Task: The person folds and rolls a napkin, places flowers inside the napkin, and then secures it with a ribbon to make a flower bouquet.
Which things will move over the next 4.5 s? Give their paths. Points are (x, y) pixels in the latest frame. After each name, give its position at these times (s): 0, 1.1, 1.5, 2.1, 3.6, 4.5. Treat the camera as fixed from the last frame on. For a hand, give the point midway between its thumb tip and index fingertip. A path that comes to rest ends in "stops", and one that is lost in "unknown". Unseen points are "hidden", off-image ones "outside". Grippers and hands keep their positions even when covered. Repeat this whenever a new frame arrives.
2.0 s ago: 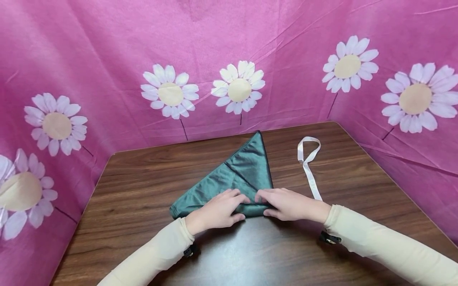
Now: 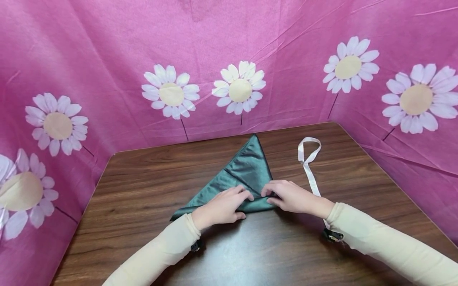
right hand: (270, 201) (284, 194) (278, 203) (275, 198) (274, 203) (273, 193)

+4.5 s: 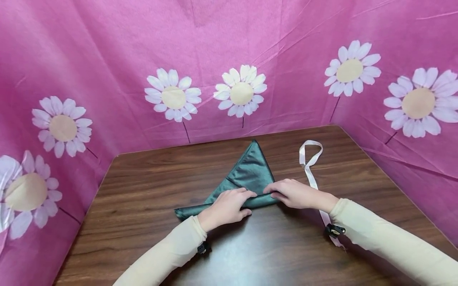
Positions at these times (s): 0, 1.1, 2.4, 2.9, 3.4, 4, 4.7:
dark green satin napkin: (244, 184) (245, 186) (247, 189) (246, 190) (250, 190) stops
left hand: (259, 205) (258, 206) (250, 205) (246, 200) (251, 204) (252, 205) (251, 201)
right hand: (273, 196) (273, 207) (272, 198) (273, 203) (272, 197) (272, 197) (272, 203)

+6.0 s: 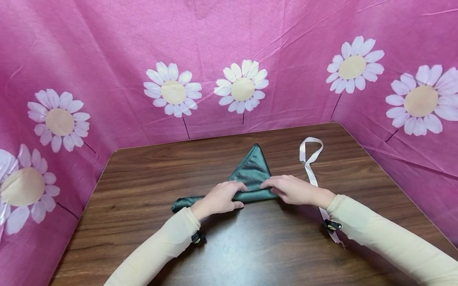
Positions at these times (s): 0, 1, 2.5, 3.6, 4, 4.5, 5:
right hand: (272, 190) (271, 192) (270, 195) (269, 195) (270, 199) (269, 193) (270, 191)

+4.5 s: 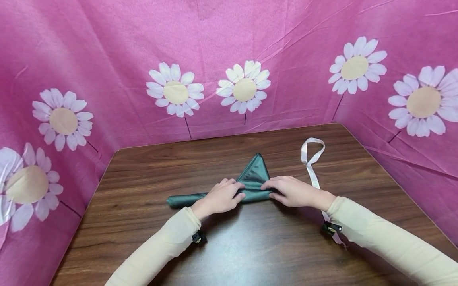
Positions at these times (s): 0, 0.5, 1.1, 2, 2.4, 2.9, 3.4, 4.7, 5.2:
dark green satin napkin: (249, 191) (250, 193) (250, 196) (249, 197) (248, 197) (243, 197) (243, 197) (245, 198) (241, 197)
left hand: (250, 193) (253, 198) (253, 199) (253, 199) (252, 199) (251, 202) (252, 199) (251, 196) (252, 200)
right hand: (271, 193) (272, 191) (272, 194) (269, 204) (269, 202) (269, 194) (270, 192) (269, 200) (270, 196)

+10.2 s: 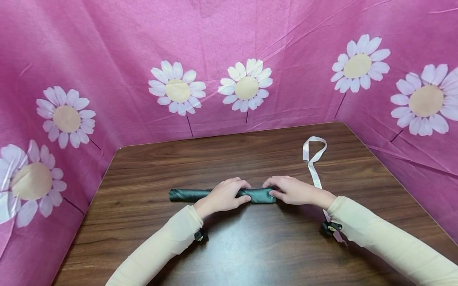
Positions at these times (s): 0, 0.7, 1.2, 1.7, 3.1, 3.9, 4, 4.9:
dark green satin napkin: (239, 193) (239, 193) (225, 195) (225, 195) (229, 191) (245, 187) stops
left hand: (255, 195) (255, 193) (246, 200) (222, 219) (222, 197) (242, 179) (244, 178) (243, 181)
right hand: (272, 192) (271, 193) (262, 181) (250, 184) (244, 193) (250, 187) (251, 186) (248, 188)

